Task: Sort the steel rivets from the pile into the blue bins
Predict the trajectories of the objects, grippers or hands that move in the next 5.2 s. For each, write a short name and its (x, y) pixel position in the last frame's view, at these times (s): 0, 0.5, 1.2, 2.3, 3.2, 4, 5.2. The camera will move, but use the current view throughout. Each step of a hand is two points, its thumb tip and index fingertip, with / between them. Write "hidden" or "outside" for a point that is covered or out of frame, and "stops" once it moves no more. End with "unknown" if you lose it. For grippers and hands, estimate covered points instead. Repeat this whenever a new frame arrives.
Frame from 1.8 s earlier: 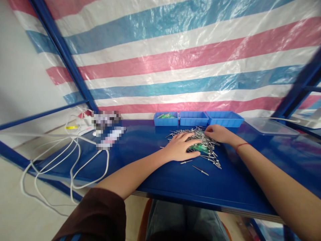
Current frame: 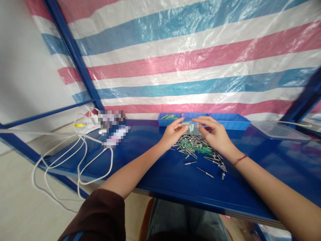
small clear bag of green parts: (191, 127) (192, 131) (178, 117) hidden hidden hidden hidden
small clear bag of green parts: hidden hidden hidden hidden (199, 142) (197, 137) (195, 130)
left hand: (188, 126)/(186, 120) (190, 132)/(192, 130) (190, 138)/(193, 130) (191, 142)/(191, 140) (199, 152)/(199, 139) (196, 139)/(195, 136) (195, 127)/(198, 134)
right hand: (198, 126)/(192, 122) (194, 127)/(193, 123) (181, 112)/(182, 113) (176, 115)/(176, 114) (200, 149)/(202, 150) (203, 135)/(199, 134) (204, 136)/(198, 133)

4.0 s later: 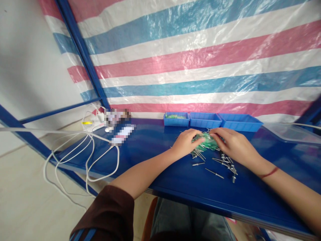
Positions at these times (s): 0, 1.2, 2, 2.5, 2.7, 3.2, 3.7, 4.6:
small clear bag of green parts: (206, 138) (205, 130) (210, 130) hidden hidden hidden hidden hidden
small clear bag of green parts: hidden hidden hidden (212, 141) (211, 140) (212, 132) (215, 128) (214, 133)
left hand: (205, 140)/(204, 136) (205, 127)/(207, 135) (206, 129)/(205, 123) unknown
right hand: (212, 136)/(208, 135) (215, 137)/(208, 133) (215, 129)/(218, 123) (217, 128)/(220, 123) (216, 138)/(214, 138) (212, 136)/(208, 136) (212, 133)/(214, 134) (216, 130)/(218, 127)

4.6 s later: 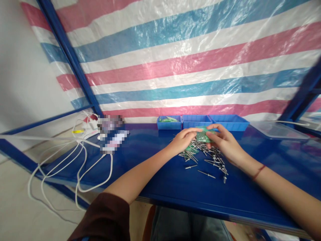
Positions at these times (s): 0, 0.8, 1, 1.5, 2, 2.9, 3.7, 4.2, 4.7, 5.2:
small clear bag of green parts: (203, 135) (170, 120) hidden hidden hidden hidden hidden hidden hidden hidden
small clear bag of green parts: (190, 151) (190, 151) (190, 151) (187, 146) (192, 138) (194, 135) (200, 132) (196, 134) (164, 112) (174, 118)
left hand: (197, 134)/(204, 134) (168, 117)/(168, 117) (181, 130)/(180, 133) (193, 153)/(191, 143) (192, 141)/(192, 137) (198, 136)/(197, 136) (189, 131)/(193, 125) (198, 136)/(196, 139) (164, 114)/(160, 109) (175, 115)/(172, 114)
right hand: (204, 132)/(206, 129) (206, 134)/(205, 129) (205, 141)/(201, 142) (194, 149)/(192, 151) (200, 135)/(199, 139) (207, 138)/(199, 135) (202, 135)/(202, 132) (205, 139)/(196, 137) (214, 128)/(209, 128) (211, 131)/(206, 130)

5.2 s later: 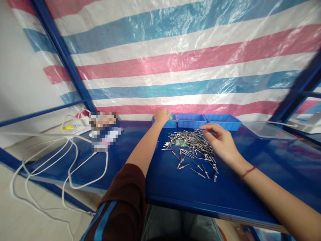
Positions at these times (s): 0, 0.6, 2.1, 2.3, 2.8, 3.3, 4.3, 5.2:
small clear bag of green parts: (181, 143) (181, 143) (185, 139) (188, 136) (193, 137) (189, 136) (194, 135) hidden
left hand: (170, 113)/(167, 112) (178, 142)/(175, 136) (180, 135)/(181, 136) (181, 133)/(183, 133) (193, 141)/(192, 135) (185, 132)/(188, 133) (189, 133)/(193, 130) unknown
right hand: (204, 131)/(199, 130) (205, 141)/(199, 143) (200, 140)/(194, 141) (194, 139)/(192, 133) (192, 140)/(190, 141) (194, 132)/(191, 134) (199, 128)/(196, 129) (206, 128)/(207, 127)

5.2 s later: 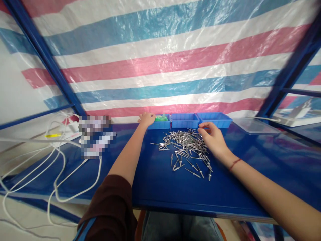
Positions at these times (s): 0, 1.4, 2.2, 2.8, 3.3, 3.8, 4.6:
small clear bag of green parts: hidden (191, 137) (191, 134) (185, 127) (189, 123) (181, 124) (181, 128)
right hand: (199, 128)/(199, 127) (189, 136)/(190, 138) (192, 130)/(191, 130) (191, 120)/(190, 127) (188, 129)/(191, 130) (190, 123)/(187, 129) (186, 131)/(185, 131)

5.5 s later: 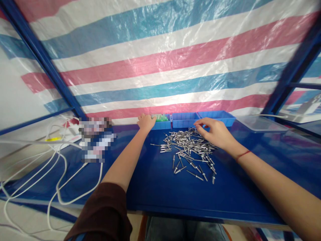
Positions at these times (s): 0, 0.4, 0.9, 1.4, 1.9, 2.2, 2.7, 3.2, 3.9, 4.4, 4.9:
pile of steel rivets: (189, 146) (187, 145) (184, 143) (185, 147) (182, 145) (185, 146) (185, 148) (183, 146) (184, 146) (187, 150) (187, 150)
left hand: (156, 116)/(152, 117) (175, 149)/(170, 134) (182, 143)/(181, 132) (196, 175)/(188, 140) (191, 157)/(184, 136) (190, 148)/(183, 134) (182, 160)/(182, 133) (189, 164)/(181, 131) (185, 144)/(184, 132) (183, 136)/(183, 135) (179, 135)/(181, 134)
right hand: (195, 126)/(193, 126) (209, 167)/(196, 137) (185, 143)/(182, 139) (188, 137)/(186, 135) (179, 138)/(180, 139) (191, 136)/(189, 133) (191, 169)/(186, 136) (180, 155)/(176, 138) (183, 138)/(182, 139) (184, 135)/(183, 137) (184, 137)/(184, 132)

